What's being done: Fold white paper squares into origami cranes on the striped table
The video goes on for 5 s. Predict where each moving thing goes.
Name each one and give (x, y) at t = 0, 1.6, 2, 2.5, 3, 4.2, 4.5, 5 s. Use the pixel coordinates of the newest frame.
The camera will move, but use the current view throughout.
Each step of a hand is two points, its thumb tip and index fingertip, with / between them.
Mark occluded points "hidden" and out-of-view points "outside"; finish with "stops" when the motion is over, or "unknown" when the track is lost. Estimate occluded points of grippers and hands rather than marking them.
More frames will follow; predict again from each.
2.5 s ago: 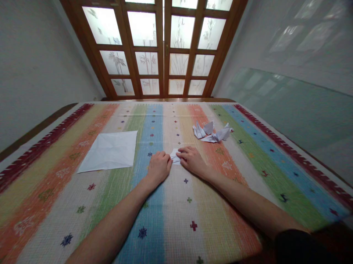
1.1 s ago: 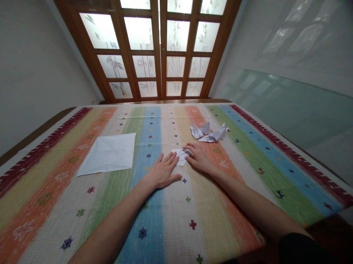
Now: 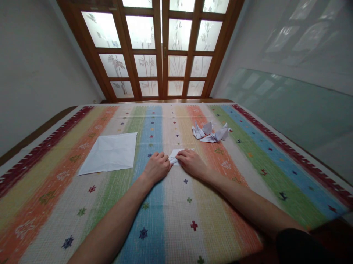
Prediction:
partly folded white paper crane: (175, 156) (181, 156) (181, 158) (182, 163) (184, 163) (178, 168) stops
left hand: (173, 165)/(167, 166) (186, 180)/(180, 162) (182, 172)/(181, 160) (180, 174)/(182, 156) (175, 169)/(183, 157) (176, 163)/(175, 161) (174, 164)/(170, 156) (173, 163)/(165, 158)
right hand: (179, 160)/(176, 161) (186, 157)/(184, 150) (187, 157)/(184, 150) (187, 154)/(187, 151) unknown

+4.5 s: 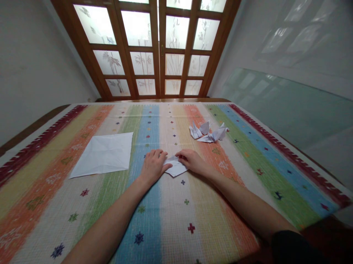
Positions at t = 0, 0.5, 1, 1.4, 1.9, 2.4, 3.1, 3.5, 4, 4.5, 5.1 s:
partly folded white paper crane: (175, 167) (173, 169) (171, 169) (171, 168) (173, 169) (172, 165) (169, 165) (175, 163) (180, 166) (176, 158) (168, 149)
left hand: (171, 164)/(167, 157) (170, 164)/(162, 158) (163, 167)/(161, 169) (153, 169)/(159, 165) (168, 176)/(171, 172) (170, 168)/(168, 171) (161, 165)/(158, 166) (177, 186)/(177, 164) (175, 170)/(177, 167) (171, 162)/(173, 162) (168, 152)/(169, 157)
right hand: (179, 159)/(174, 158) (171, 163)/(169, 164) (173, 164)/(169, 165) (177, 167)/(170, 164) (178, 166)/(172, 163) (172, 171)/(176, 172) (174, 165)/(178, 169) (175, 165)/(180, 167) (189, 164)/(191, 161) (198, 151)/(200, 148) (169, 152)/(169, 152)

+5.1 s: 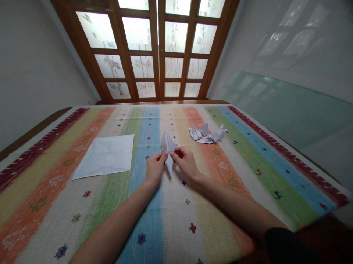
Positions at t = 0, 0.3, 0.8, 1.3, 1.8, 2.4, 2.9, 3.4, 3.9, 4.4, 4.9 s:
partly folded white paper crane: (168, 150) (169, 154) (168, 151) (168, 149) (167, 149) (167, 149) (166, 150) (163, 152) (158, 152) (154, 150) (155, 151)
left hand: (169, 153)/(170, 158) (166, 152)/(165, 156) (168, 154)/(160, 153) (169, 154)/(163, 155) (166, 156)/(167, 156) (169, 153)/(169, 156) (170, 154)/(168, 152) (168, 155)/(166, 156) (163, 152)/(162, 155) (159, 149)/(157, 153) (161, 150)/(159, 154)
right hand: (170, 153)/(170, 153) (170, 155)/(170, 155) (169, 156)/(174, 155) (170, 156)/(174, 152) (172, 159)/(168, 159) (171, 157)/(173, 154) (170, 154)/(174, 153) (166, 158)/(170, 160) (164, 163)/(170, 169) (163, 165)/(165, 170) (165, 163)/(164, 162)

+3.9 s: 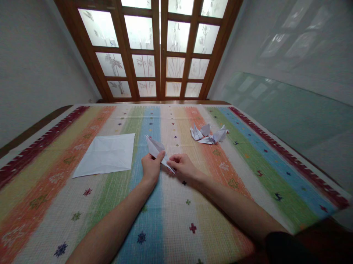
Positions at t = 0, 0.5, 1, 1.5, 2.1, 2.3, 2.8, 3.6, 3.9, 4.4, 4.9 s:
partly folded white paper crane: (159, 152) (154, 150) (156, 151) (163, 158) (171, 151) (176, 153) (170, 162) (172, 160) stops
left hand: (164, 152)/(162, 155) (160, 148)/(158, 152) (162, 150)/(160, 153) (162, 150)/(161, 153) (161, 148)/(159, 154) (170, 155)/(167, 160) (171, 157)/(168, 157) (167, 164)/(170, 154) (165, 164)/(170, 153) (168, 165)/(168, 153) (169, 161)/(167, 151)
right hand: (165, 162)/(170, 168) (163, 165)/(166, 170) (165, 162)/(165, 162) (165, 166)/(168, 166) (178, 149)/(181, 146) (184, 142)/(185, 141) (173, 156)/(173, 150) (176, 157)/(175, 151) (175, 158)/(174, 155) stops

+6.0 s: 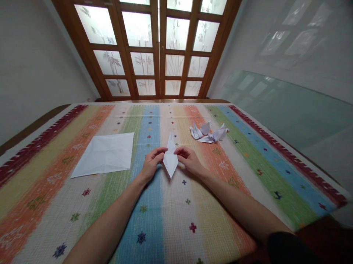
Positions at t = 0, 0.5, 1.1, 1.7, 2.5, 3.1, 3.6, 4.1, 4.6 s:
partly folded white paper crane: (170, 159) (171, 159) (171, 160) (170, 155) (166, 159) (168, 151) stops
left hand: (165, 156)/(167, 151) (164, 161)/(168, 153) (170, 156)/(166, 158) (169, 155)/(167, 156) (165, 153)/(164, 151) (167, 154)/(164, 144) (170, 156)/(165, 149) (168, 155)/(169, 157) (174, 160)/(170, 155)
right hand: (174, 157)/(175, 155) (174, 157)/(175, 154) (172, 157)/(177, 157) (172, 156)/(175, 151) (175, 160)/(166, 157) (170, 158)/(173, 162) (172, 156)/(176, 150) (171, 159)/(174, 159) (173, 156)/(176, 160)

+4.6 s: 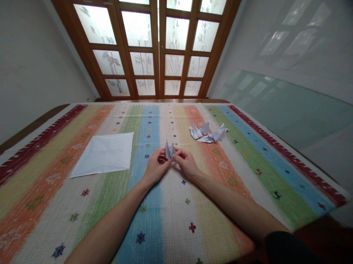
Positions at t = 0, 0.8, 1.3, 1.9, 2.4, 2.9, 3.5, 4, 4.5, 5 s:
partly folded white paper crane: (169, 152) (166, 155) (167, 158) (170, 161) (170, 165) (171, 152) (177, 155) stops
left hand: (173, 160)/(170, 155) (165, 161)/(166, 155) (168, 159)/(165, 161) (171, 162)/(168, 164) (171, 164)/(167, 167) (168, 157)/(165, 155) (169, 161)/(168, 159) (168, 161)/(173, 157) (168, 161)/(173, 156) (171, 161)/(172, 160)
right hand: (172, 156)/(176, 160) (169, 161)/(169, 161) (170, 163)/(169, 162) (174, 164)/(171, 154) (173, 162)/(172, 160) (172, 159)/(171, 158) (170, 161)/(170, 155) (170, 161)/(170, 158) (170, 160)/(169, 160) (172, 160)/(171, 158)

